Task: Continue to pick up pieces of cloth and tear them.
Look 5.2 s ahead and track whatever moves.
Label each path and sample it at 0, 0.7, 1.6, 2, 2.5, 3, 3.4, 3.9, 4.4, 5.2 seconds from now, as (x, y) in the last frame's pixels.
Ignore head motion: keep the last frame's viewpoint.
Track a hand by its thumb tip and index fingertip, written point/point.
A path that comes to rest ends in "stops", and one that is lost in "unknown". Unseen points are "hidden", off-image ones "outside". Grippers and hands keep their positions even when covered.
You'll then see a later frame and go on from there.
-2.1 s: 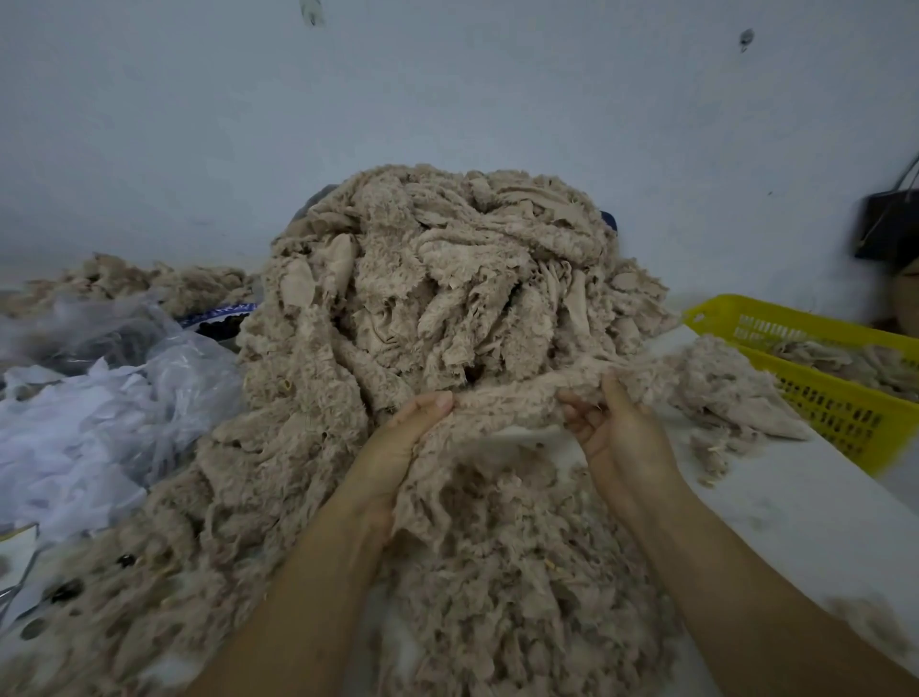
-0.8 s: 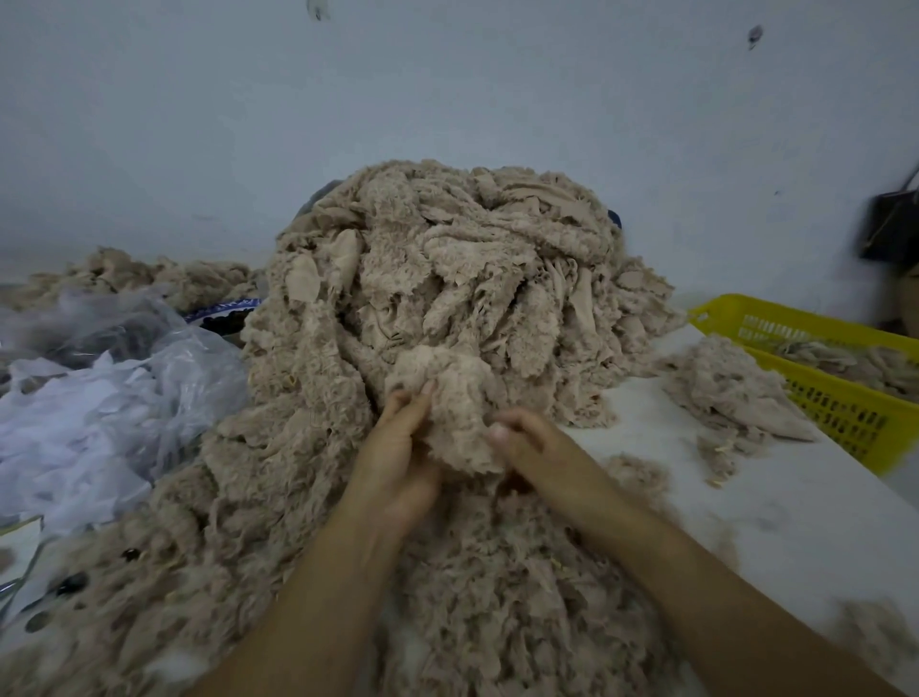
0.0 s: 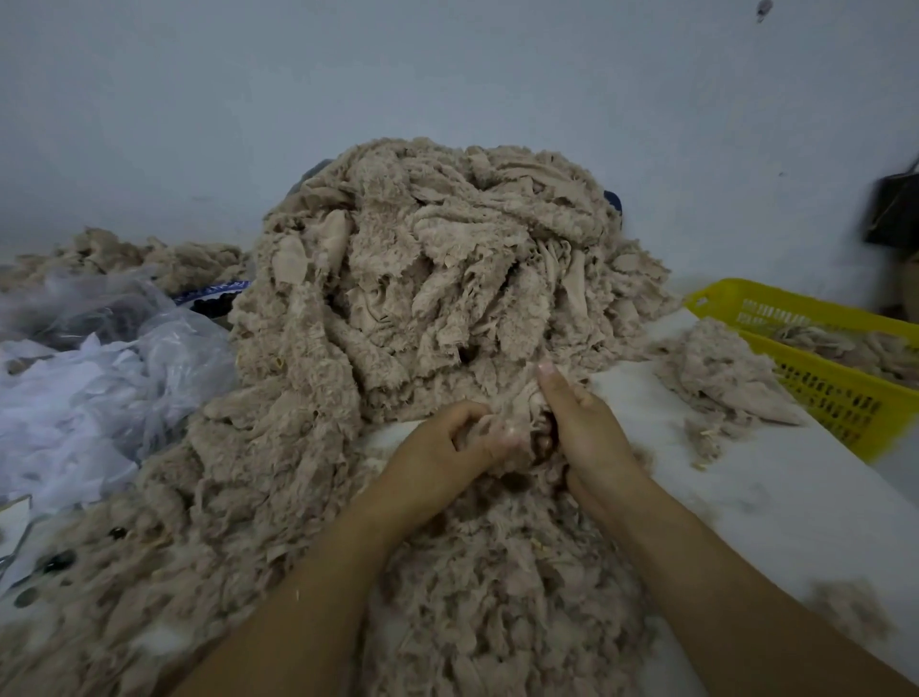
beige cloth scrap: (520, 417) (468, 415) (476, 407) (454, 409) (473, 404) (490, 389) (738, 353) hidden hidden hidden
beige cloth scrap: hidden hidden hidden hidden hidden hidden (522, 321) (522, 321) (522, 321) (550, 368)
left hand: (517, 420)/(511, 432) (446, 407)/(467, 438) (494, 399)/(485, 437) (418, 380)/(452, 400) (450, 395)/(463, 401) (440, 384)/(469, 394) (462, 405)/(488, 420) (467, 408)/(488, 429) (521, 376)/(501, 347) (509, 355)/(531, 354)
right hand: (533, 358)/(506, 392) (439, 439)/(464, 425) (472, 424)/(464, 405) (524, 386)/(526, 406) (522, 399)/(513, 393) (495, 404)/(495, 404) (562, 383)/(552, 398) (536, 403)/(528, 427) (538, 396)/(542, 434) (551, 399)/(524, 403)

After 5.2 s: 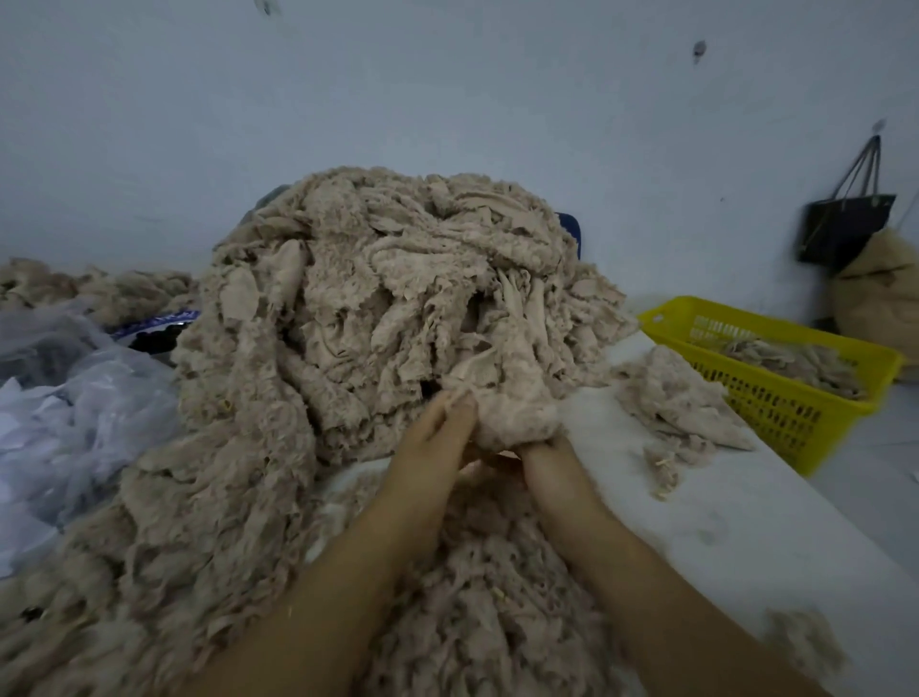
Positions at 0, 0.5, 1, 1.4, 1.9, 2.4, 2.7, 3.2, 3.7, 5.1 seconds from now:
beige cloth scrap: (511, 402) (491, 447) (468, 474) (444, 461) (416, 460) (390, 437) (390, 434) (477, 439) (463, 444) (730, 426)
left hand: (468, 394)/(490, 392) (472, 405)/(495, 429) (493, 439)/(503, 448) (424, 399)/(445, 417) (365, 398)/(412, 418) (333, 395)/(402, 398) (343, 391)/(414, 397) (370, 383)/(411, 380) (476, 412)/(481, 400) (496, 410)/(495, 400)
right hand: (513, 433)/(486, 438) (502, 412)/(489, 416) (476, 407)/(449, 428) (504, 409)/(498, 434) (532, 386)/(525, 424) (430, 455)/(449, 502) (479, 414)/(462, 459) (512, 389)/(473, 394) (481, 396)/(461, 414) (518, 417)/(509, 434)

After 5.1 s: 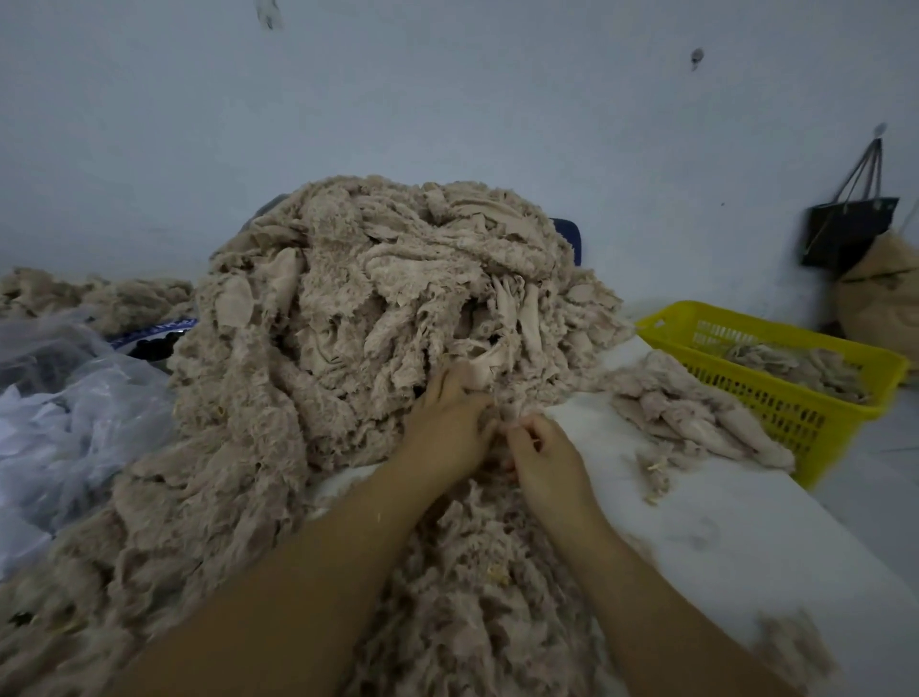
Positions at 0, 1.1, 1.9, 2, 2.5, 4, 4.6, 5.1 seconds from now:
beige cloth scrap: (491, 362) (464, 414) (444, 469) (443, 462) (422, 449) (403, 414) (401, 416) (374, 407)
left hand: (489, 415)/(489, 405) (436, 408)/(462, 427) (444, 407)/(472, 422) (458, 406)/(483, 422) (392, 394)/(444, 398) (394, 410)/(412, 411) (407, 408)/(422, 426) (371, 395)/(388, 402)
right hand: (510, 421)/(501, 439) (430, 449)/(460, 503) (455, 422)/(445, 443) (459, 418)/(449, 428) (459, 407)/(427, 416) (424, 448)/(454, 483) (447, 424)/(468, 434) (501, 400)/(494, 469)

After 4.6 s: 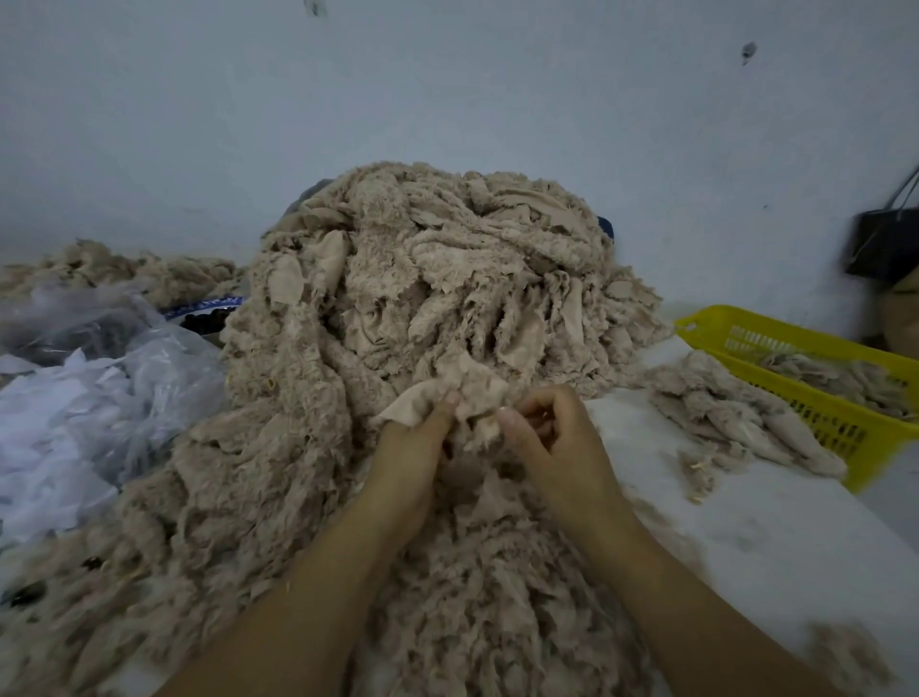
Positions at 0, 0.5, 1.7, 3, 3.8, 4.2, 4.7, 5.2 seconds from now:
beige cloth scrap: (448, 398) (420, 389) (707, 373) stops
beige cloth scrap: hidden hidden hidden hidden (491, 416) (483, 432) (525, 403) (533, 458)
left hand: (453, 391)/(469, 409) (418, 376)/(435, 384) (502, 435)/(514, 428) (528, 434)/(511, 416) (473, 391)/(470, 399) (451, 382)/(457, 387) (540, 444)/(555, 428) (495, 387)/(532, 426)
right hand: (500, 407)/(516, 419) (551, 388)/(539, 455) (569, 402)/(547, 417) (566, 403)/(548, 431) (511, 414)/(535, 455) (526, 404)/(566, 449) (525, 398)/(500, 419) (536, 394)/(501, 419)

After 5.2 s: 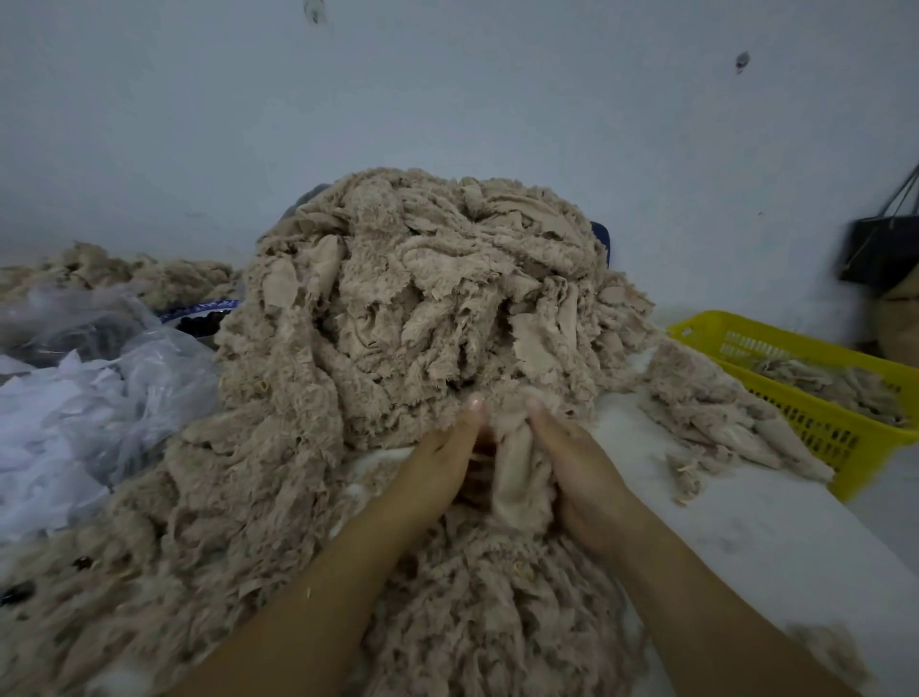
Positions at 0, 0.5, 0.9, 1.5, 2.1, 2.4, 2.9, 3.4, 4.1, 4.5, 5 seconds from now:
beige cloth scrap: (520, 460) (488, 429) (498, 424) (484, 434) (507, 431) (499, 452) (639, 396) stops
beige cloth scrap: hidden hidden hidden hidden hidden hidden hidden hidden (533, 431) (477, 420) (497, 433)
left hand: (482, 390)/(519, 429) (420, 378)/(428, 376) (440, 376)/(472, 389) (419, 371)/(469, 380) (496, 419)/(506, 410) (485, 408)/(485, 436) (459, 434)/(463, 426) (430, 391)/(444, 402) (466, 391)/(489, 421) (430, 384)/(469, 387) (475, 400)/(487, 390)
right hand: (524, 397)/(490, 422) (543, 405)/(530, 438) (565, 393)/(553, 384) (503, 411)/(477, 415) (512, 398)/(517, 379) (500, 417)/(492, 412) (570, 397)/(550, 407) (549, 417)/(531, 438) (549, 402)/(556, 435) (466, 482)/(501, 495) (519, 419)/(521, 442)

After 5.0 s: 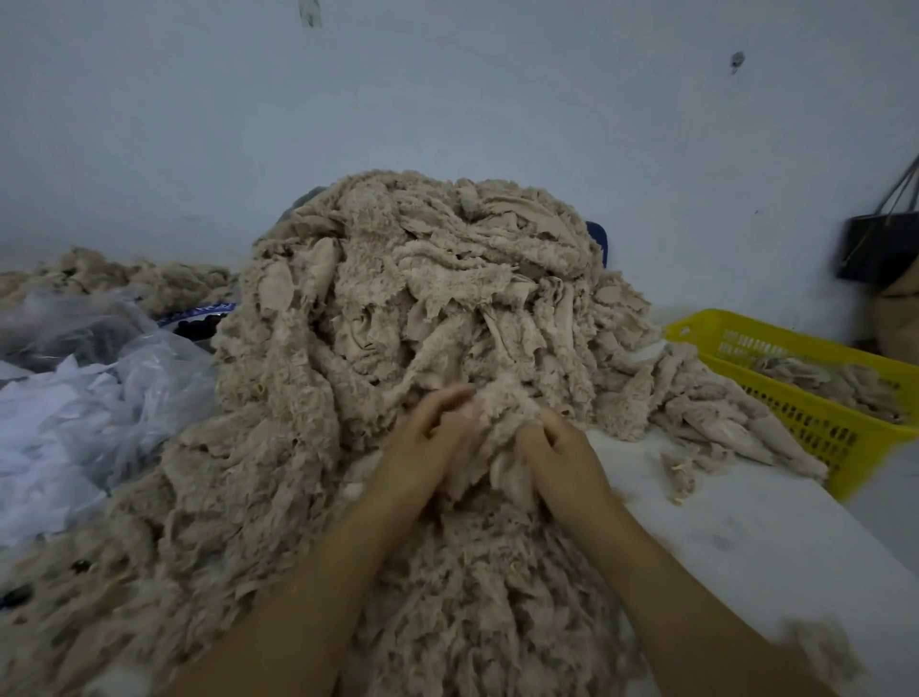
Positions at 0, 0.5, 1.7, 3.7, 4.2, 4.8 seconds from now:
beige cloth scrap: (492, 434) (497, 399) hidden hidden hidden hidden
beige cloth scrap: hidden hidden (519, 396) (456, 445) (513, 427) (655, 403)
left hand: (470, 401)/(482, 391) (459, 395)/(468, 426) (519, 365)/(551, 376) unknown
right hand: (514, 420)/(515, 443) (567, 396)/(559, 415) (538, 385)/(528, 400) (442, 453)/(453, 413) (539, 382)/(509, 397) (671, 405)/(627, 400)

